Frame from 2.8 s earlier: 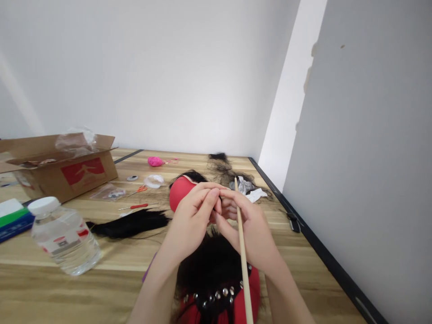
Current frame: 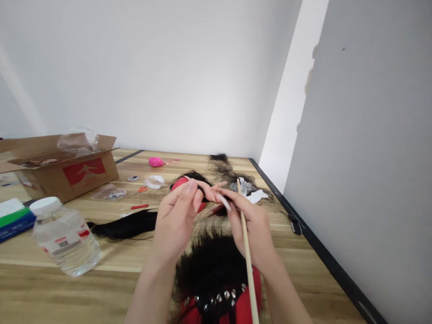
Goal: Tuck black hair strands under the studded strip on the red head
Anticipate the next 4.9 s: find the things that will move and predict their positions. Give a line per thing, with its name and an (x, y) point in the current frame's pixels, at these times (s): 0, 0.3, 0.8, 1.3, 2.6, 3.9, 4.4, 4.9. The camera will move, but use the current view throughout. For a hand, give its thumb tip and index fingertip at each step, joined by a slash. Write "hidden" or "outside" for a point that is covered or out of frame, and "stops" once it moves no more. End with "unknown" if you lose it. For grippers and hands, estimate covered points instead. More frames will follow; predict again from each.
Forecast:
long wooden stick: (247, 249) (254, 246) (244, 246) (238, 246) (251, 244) (236, 250) (249, 250) (244, 249)
thin lock of black hair: (216, 210) (224, 203) (218, 199) (218, 201) (224, 201) hidden (218, 206) (210, 220)
left hand: (198, 180)/(197, 212) (207, 185)/(204, 212) (214, 191)/(212, 210) (216, 191)/(222, 204) (205, 185)/(204, 215) (224, 193)/(223, 218) (201, 182)/(202, 212) (215, 188)/(212, 211)
right hand: (229, 205)/(214, 193) (237, 205)/(223, 188) (221, 216)/(215, 187) (215, 216)/(211, 194) (236, 203)/(223, 195) (226, 209)/(214, 199) (228, 206)/(218, 200) (222, 235)/(224, 183)

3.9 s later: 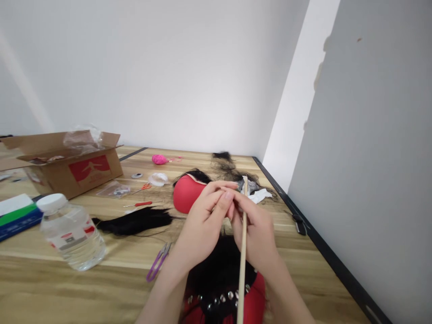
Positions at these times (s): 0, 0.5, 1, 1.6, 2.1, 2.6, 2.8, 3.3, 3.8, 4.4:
long wooden stick: (243, 252) (257, 252) (253, 252) (239, 253) (246, 251) (250, 241) (260, 243) (256, 250) (262, 271) (273, 297)
thin lock of black hair: hidden (224, 206) (216, 220) (235, 202) (234, 200) (211, 216) (203, 229) (215, 219) (229, 208) hidden
left hand: (231, 192)/(230, 218) (207, 181)/(208, 211) (221, 187)/(218, 210) (235, 194)/(230, 216) (232, 191)/(229, 218) (209, 183)/(208, 209) (212, 186)/(212, 209) (242, 203)/(237, 225) (225, 199)/(224, 232) (245, 242)/(248, 269)
right hand: (232, 208)/(219, 198) (234, 205)/(224, 199) (228, 236)/(231, 182) (223, 220)/(222, 184) (225, 212)/(221, 206) (227, 219)/(224, 202) (233, 221)/(232, 199) (230, 230)/(230, 193) (232, 234)/(229, 219) (239, 272)/(230, 227)

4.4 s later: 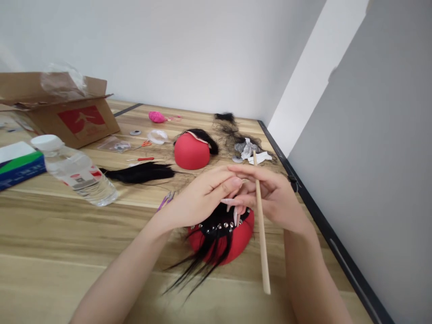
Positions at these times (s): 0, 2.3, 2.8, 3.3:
long wooden stick: (261, 221) hidden hidden (276, 207)
left hand: (241, 181)/(240, 203) (212, 221)/(221, 232) (211, 221)/(218, 232) (211, 233)/(209, 243)

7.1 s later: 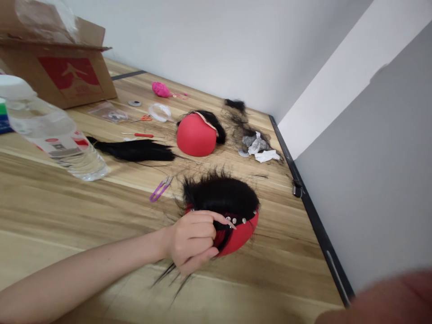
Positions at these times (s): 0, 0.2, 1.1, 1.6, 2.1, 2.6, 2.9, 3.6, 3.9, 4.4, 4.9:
long wooden stick: hidden hidden (314, 213) (314, 223) (312, 224) (312, 229) (311, 224) (294, 193) (288, 192) (282, 188) (278, 187)
left hand: (215, 252)/(205, 260) (216, 254)/(207, 260) (216, 253)/(206, 261) (216, 252)/(207, 260) (215, 250)/(207, 260) (215, 253)/(206, 261) (215, 253)/(206, 261) (221, 247)/(215, 254) (236, 236)/(215, 229) (233, 220)/(221, 224) (232, 239)/(222, 242)

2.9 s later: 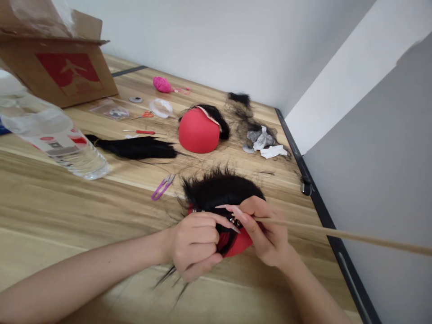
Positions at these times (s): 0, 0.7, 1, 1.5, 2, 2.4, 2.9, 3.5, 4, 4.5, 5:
long wooden stick: (331, 232) (309, 195) (301, 193) (294, 188) (289, 187) (287, 186) (287, 189) (287, 190) (288, 189) (287, 193) (309, 264)
thin lock of black hair: (229, 239) (231, 241) (227, 251) (229, 244) (237, 234) (242, 244) (244, 257) (243, 257) (242, 259) (241, 265) (229, 253)
left hand: (218, 259)/(209, 266) (225, 257)/(219, 262) (242, 243)/(218, 233) (238, 223)/(225, 226) (237, 243)/(226, 247) (244, 254)/(233, 271) (247, 265)/(233, 277) (247, 267)/(235, 276) (246, 269)/(234, 279) (244, 274)/(229, 282) (228, 218)/(241, 218)
right hand: (240, 216)/(235, 224) (256, 201)/(243, 225) (264, 195)/(243, 215) (268, 190)/(248, 212) (265, 187)/(249, 209) (263, 188)/(249, 206) (259, 193)/(248, 207) (262, 194)/(251, 209) (265, 192)/(253, 208) (260, 196)/(248, 209) (260, 231)/(255, 201)

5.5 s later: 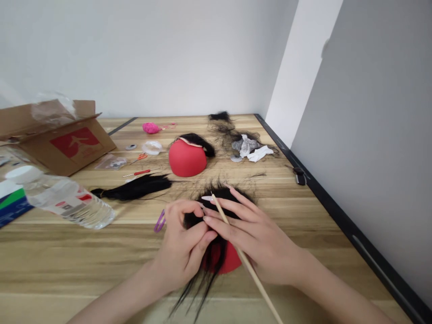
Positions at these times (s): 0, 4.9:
thin lock of black hair: (210, 258) (193, 266)
left hand: (206, 230)/(211, 233) (180, 216)/(188, 234)

